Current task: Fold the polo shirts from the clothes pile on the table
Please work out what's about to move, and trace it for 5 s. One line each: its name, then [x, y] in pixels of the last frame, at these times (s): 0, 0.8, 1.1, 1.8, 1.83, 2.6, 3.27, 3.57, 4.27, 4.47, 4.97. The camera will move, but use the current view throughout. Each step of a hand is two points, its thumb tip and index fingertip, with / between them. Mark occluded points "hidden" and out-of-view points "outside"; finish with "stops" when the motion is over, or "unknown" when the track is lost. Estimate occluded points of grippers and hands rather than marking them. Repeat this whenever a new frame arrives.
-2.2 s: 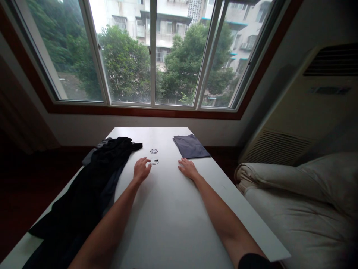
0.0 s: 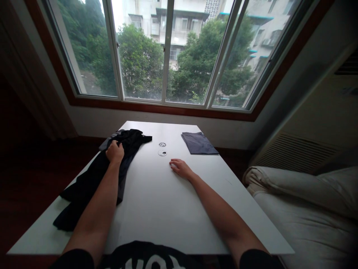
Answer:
black polo shirt with small chest logo: [107, 168] [172, 198] [174, 192] [169, 187] [169, 187] [171, 186] [172, 189] [171, 186] [165, 180] stops
left hand: [121, 144]/[118, 143] [185, 186]/[188, 185] [166, 168]/[162, 156] [142, 153]/[143, 154] [142, 153]/[142, 153] [147, 159]/[149, 159] [155, 173]/[152, 169] [148, 160]/[148, 158] [113, 150]/[112, 146] [119, 144]/[120, 142] [147, 157]/[147, 154]
right hand: [172, 167]/[169, 164] [182, 153]/[180, 156] [178, 158]/[179, 154] [189, 154]/[186, 153] [189, 154]/[185, 153] [200, 157]/[199, 155] [180, 165]/[183, 160] [186, 161]/[186, 159] [210, 158]/[208, 160] [207, 155]/[207, 155] [185, 159]/[187, 159]

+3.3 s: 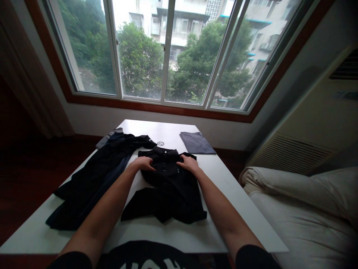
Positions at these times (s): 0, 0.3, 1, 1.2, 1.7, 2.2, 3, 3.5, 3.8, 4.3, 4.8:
black polo shirt with small chest logo: [169, 187] [169, 185] [163, 178] [163, 178] [164, 180] [165, 179] [163, 178] [165, 179] [164, 179] stops
plain black garment: [96, 167] [96, 167] [96, 167] [96, 167] [96, 167] [96, 167] [109, 147] [106, 151] [103, 153] [95, 162] [95, 162]
left hand: [153, 171]/[150, 167] [146, 158]/[146, 156] [110, 147]/[110, 143] [116, 142]/[118, 139] [145, 155]/[145, 152] [148, 149]/[147, 147] [117, 132]/[111, 129] [134, 151]/[129, 142] [128, 149]/[127, 141] [143, 148]/[143, 143] [150, 142]/[151, 142]
right hand: [178, 163]/[181, 159] [184, 160]/[184, 158] [208, 157]/[206, 159] [205, 154]/[205, 154] [183, 158]/[185, 158] [185, 159]/[186, 159] [184, 157]/[185, 154] [179, 159]/[182, 154] [180, 159]/[182, 157] [175, 155]/[179, 156] [173, 151]/[172, 151]

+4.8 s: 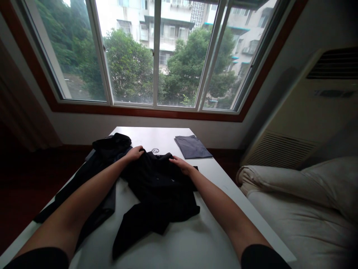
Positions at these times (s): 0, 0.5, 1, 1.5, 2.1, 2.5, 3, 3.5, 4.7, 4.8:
black polo shirt with small chest logo: [158, 190] [150, 155] [154, 174] [163, 212] [155, 209] [155, 204] [156, 195] [154, 196] [150, 191] [150, 190]
left hand: [144, 152]/[144, 152] [116, 101]/[114, 98] unknown
right hand: [169, 161]/[168, 160] [197, 119]/[192, 118] unknown

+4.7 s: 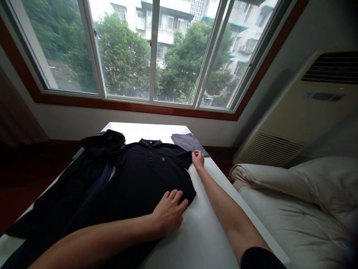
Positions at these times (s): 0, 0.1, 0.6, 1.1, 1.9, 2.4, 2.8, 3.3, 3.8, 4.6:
black polo shirt with small chest logo: [145, 193] [145, 193] [144, 190] [144, 191] [145, 190] [146, 188] [147, 189] [147, 193] [150, 210] [150, 204]
left hand: [183, 221]/[188, 204] [178, 213]/[184, 197] [161, 207]/[165, 202] [167, 219]/[166, 218] [163, 222]/[164, 224] [162, 223]/[171, 208] [156, 216]/[161, 214] [130, 249]/[140, 232] outside [150, 167]/[145, 158]
right hand: [193, 153]/[194, 152] [193, 156]/[193, 155] [176, 208]/[172, 184] [177, 223]/[174, 215] [181, 234]/[180, 227] [187, 233]/[197, 223] [191, 235]/[203, 229] [203, 258]/[208, 245] outside [158, 163]/[160, 156]

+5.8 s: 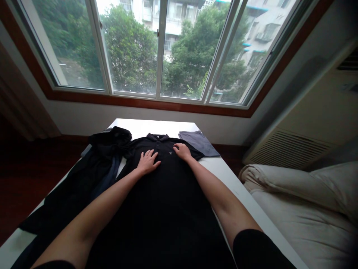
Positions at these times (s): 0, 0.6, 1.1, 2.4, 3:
left hand: [161, 162]/[159, 154] outside/[223, 241] outside/[229, 257] outside/[226, 265] outside
right hand: [174, 148]/[174, 146] [199, 154]/[200, 153] unknown

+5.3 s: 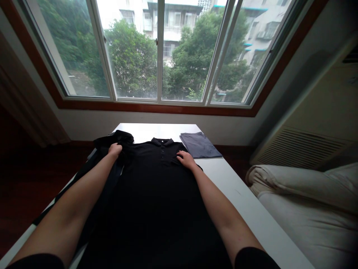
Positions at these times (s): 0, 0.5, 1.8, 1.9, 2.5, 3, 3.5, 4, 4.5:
left hand: [127, 149]/[126, 147] [127, 156]/[126, 151] [151, 159]/[148, 153] [149, 157]/[146, 152] [150, 152]/[147, 147] [149, 148]/[145, 144] [147, 154]/[144, 148] [151, 160]/[150, 153] [196, 235]/[201, 223]

